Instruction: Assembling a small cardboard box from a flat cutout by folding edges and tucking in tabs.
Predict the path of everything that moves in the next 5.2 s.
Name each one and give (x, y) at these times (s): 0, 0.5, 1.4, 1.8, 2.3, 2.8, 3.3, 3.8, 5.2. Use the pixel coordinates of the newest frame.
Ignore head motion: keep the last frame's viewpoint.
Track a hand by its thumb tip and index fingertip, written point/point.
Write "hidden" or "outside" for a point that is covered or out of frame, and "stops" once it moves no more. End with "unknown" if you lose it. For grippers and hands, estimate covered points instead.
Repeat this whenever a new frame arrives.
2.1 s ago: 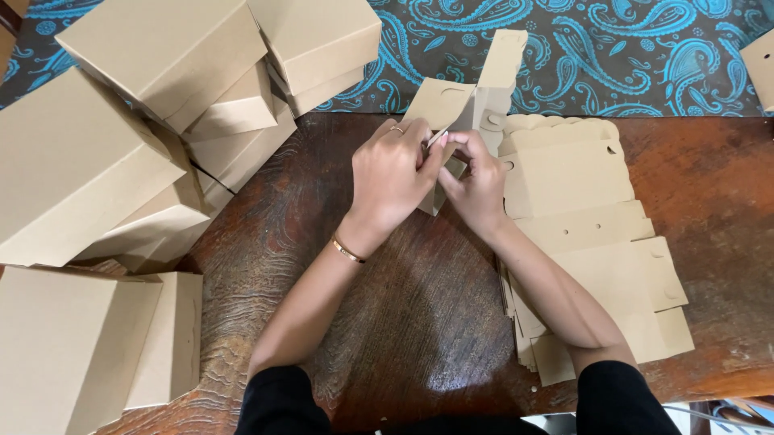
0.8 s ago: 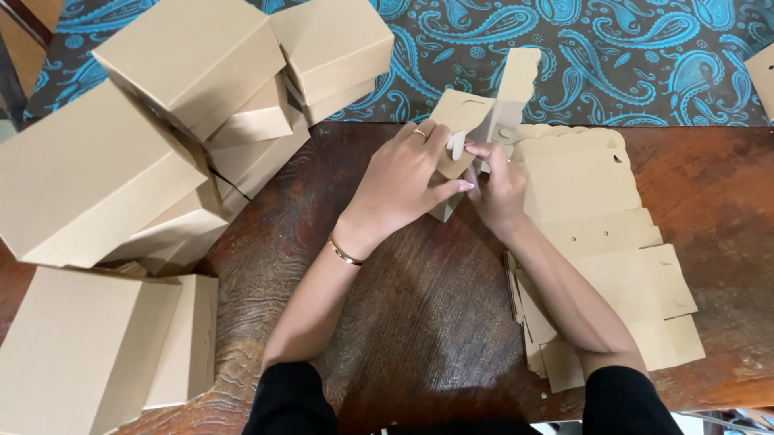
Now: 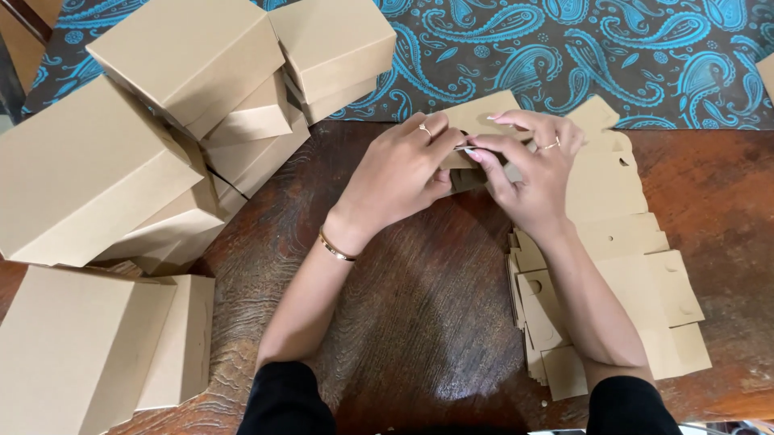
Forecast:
small brown cardboard box: (508, 139) (533, 148) (484, 221) (475, 209) (473, 205) (475, 205) (476, 188) (471, 188) (504, 157)
left hand: (438, 169)/(452, 147) (464, 134)/(436, 147) (475, 146)/(480, 118) (477, 156)/(488, 135) (474, 155)/(481, 123) (477, 162)/(485, 128) (475, 159)/(473, 125) (487, 165)/(496, 133) (465, 154)/(480, 116)
right hand: (470, 145)/(474, 143) (534, 124)/(538, 128) (527, 153)/(535, 156) (515, 151)/(524, 155) (507, 147)/(520, 158) (511, 152)/(523, 162) (506, 155)/(519, 163) (502, 156)/(521, 163) (576, 107)/(584, 79)

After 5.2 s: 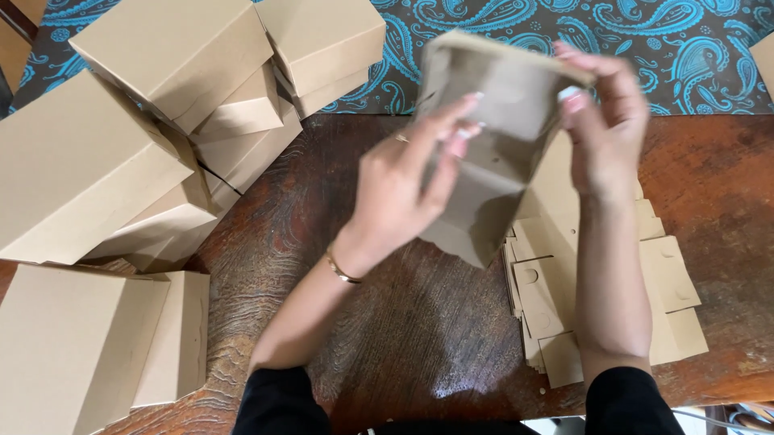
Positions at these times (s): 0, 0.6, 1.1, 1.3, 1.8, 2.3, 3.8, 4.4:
small brown cardboard box: (496, 145) (555, 132) (526, 142) (510, 164) (438, 109) (438, 123) stops
left hand: (455, 142)/(469, 102) (477, 247)/(469, 93) (477, 258)/(475, 95) (466, 183)/(477, 116) (423, 122)/(409, 108) (411, 109)/(376, 109) (401, 129)/(378, 102) (406, 129)/(382, 104)
right hand: (567, 92)/(574, 64) (686, 50)/(636, 9) (580, 61)/(513, 53) (543, 78)/(492, 78) (514, 119)/(483, 93) (474, 123)/(491, 109) (481, 113)/(488, 103) (484, 112)/(489, 103)

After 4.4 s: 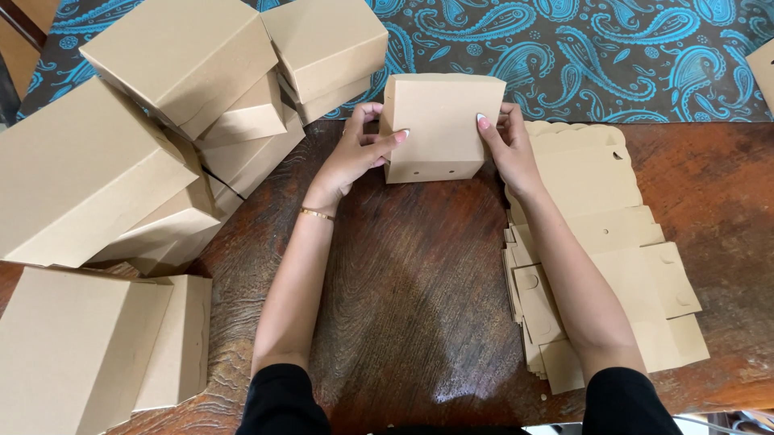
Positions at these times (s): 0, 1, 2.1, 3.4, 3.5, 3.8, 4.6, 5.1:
small brown cardboard box: (441, 127) (438, 125) (442, 128) (435, 148) (435, 146) (445, 141) (438, 148) (435, 149)
left hand: (407, 134)/(383, 110) (405, 135)/(381, 111) (406, 137)/(382, 114) (406, 125)/(397, 121) (407, 125)/(395, 116) (413, 129)/(395, 106) (404, 129)/(393, 119) (399, 124)/(384, 114)
right hand: (485, 118)/(489, 109) (476, 122)/(489, 109) (481, 118)/(498, 106) (476, 121)/(477, 118) (480, 120)/(480, 116) (487, 120)/(487, 104) (479, 125)/(480, 112) (473, 127)/(477, 118)

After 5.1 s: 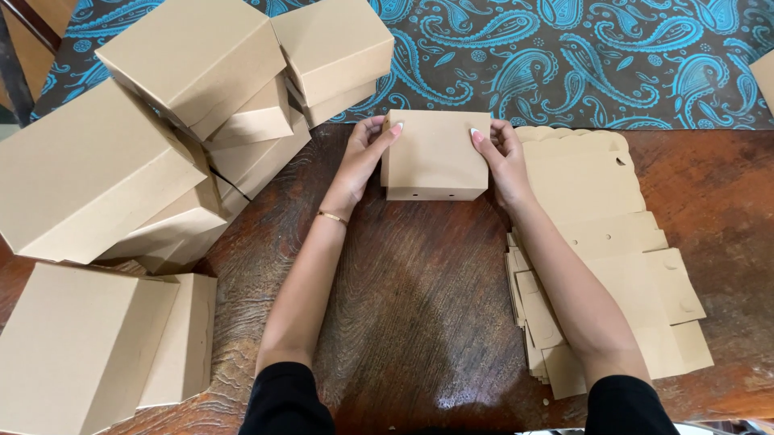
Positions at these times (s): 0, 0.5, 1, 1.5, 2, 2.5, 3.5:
small brown cardboard box: (437, 153) (441, 149) (410, 191) (444, 14) (345, 13) (325, 28) (325, 28)
left hand: (401, 129)/(387, 119) (416, 135)/(393, 119) (380, 135)/(393, 126) (415, 151)/(410, 160) (403, 158)/(398, 161) (411, 152)/(409, 157) (408, 160)/(407, 159)
right hand: (474, 132)/(478, 123) (479, 130)/(489, 114) (462, 183)/(447, 161) (455, 49)/(438, 52) (341, 52)/(387, 46) (434, 19)/(428, 7) (400, 67)/(412, 52)

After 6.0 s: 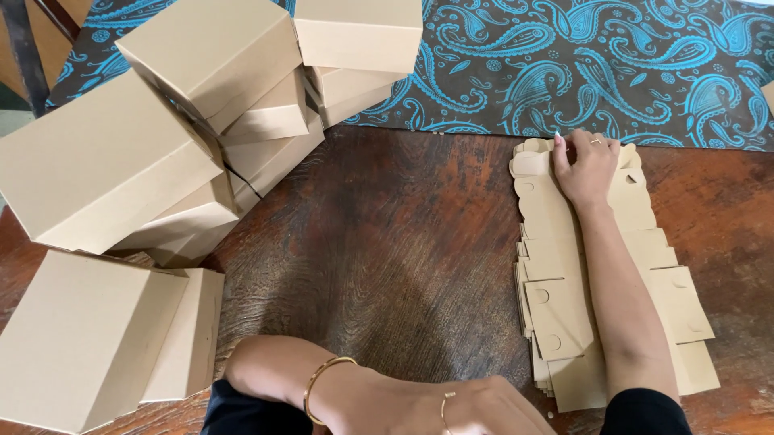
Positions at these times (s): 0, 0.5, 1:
right hand: (557, 136)/(567, 147) (570, 131)/(578, 155) (622, 113)/(646, 152)

